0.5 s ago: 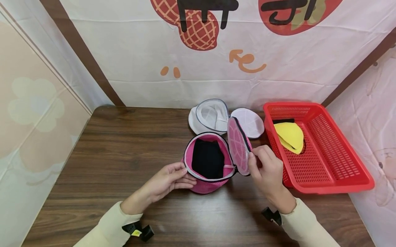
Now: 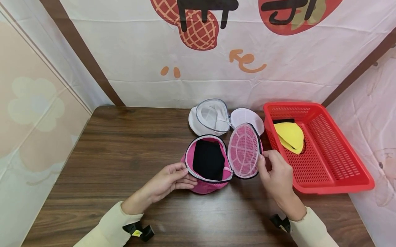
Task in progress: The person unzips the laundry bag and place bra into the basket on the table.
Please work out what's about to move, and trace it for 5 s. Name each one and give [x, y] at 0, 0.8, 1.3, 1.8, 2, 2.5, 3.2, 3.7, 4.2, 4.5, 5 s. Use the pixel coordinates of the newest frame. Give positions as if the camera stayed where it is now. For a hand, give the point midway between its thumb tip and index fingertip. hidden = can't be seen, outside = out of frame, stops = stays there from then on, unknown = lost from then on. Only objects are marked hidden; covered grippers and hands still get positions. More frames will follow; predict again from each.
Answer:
right hand: [252, 157] [258, 168] [259, 177] [256, 187] [254, 189] [252, 187] [236, 169] [212, 158] [204, 161] [202, 161] [201, 160]

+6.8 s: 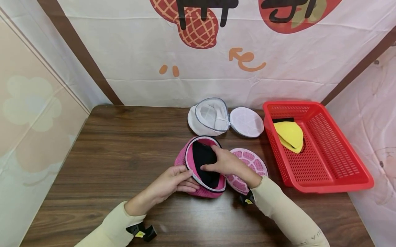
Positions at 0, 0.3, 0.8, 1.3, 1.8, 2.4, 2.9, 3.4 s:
matte black bra: [205, 163] [205, 163] [204, 164] [207, 164] [209, 163] [214, 161] [224, 156] [240, 148]
right hand: [197, 157] [196, 158] [195, 163] [196, 161] [202, 157] [210, 155] [222, 148] [239, 140]

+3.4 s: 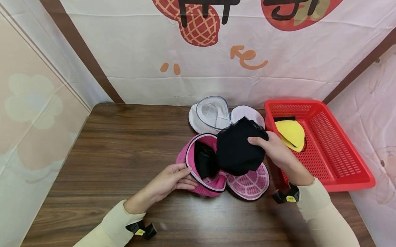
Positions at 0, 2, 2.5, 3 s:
matte black bra: [241, 146] [308, 154] [306, 158] [306, 160]
right hand: [240, 139] [305, 152] [307, 152] [309, 155]

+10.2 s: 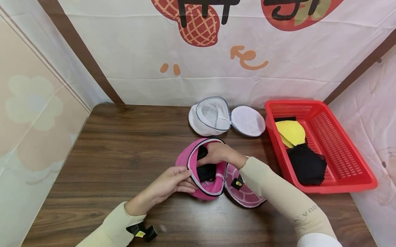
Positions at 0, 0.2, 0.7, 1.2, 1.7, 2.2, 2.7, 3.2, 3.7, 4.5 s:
shiny black bra: [206, 165] [206, 166] [206, 167] [206, 165] [206, 165] [207, 166] [208, 164] [213, 164] [221, 163] [233, 155]
right hand: [191, 159] [193, 162] [190, 158] [189, 156] [188, 157] [191, 157] [193, 154] [201, 155] [212, 153] [225, 146]

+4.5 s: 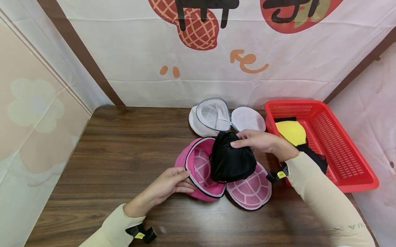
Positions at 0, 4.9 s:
shiny black bra: [232, 158] [309, 164]
right hand: [225, 148] [305, 153]

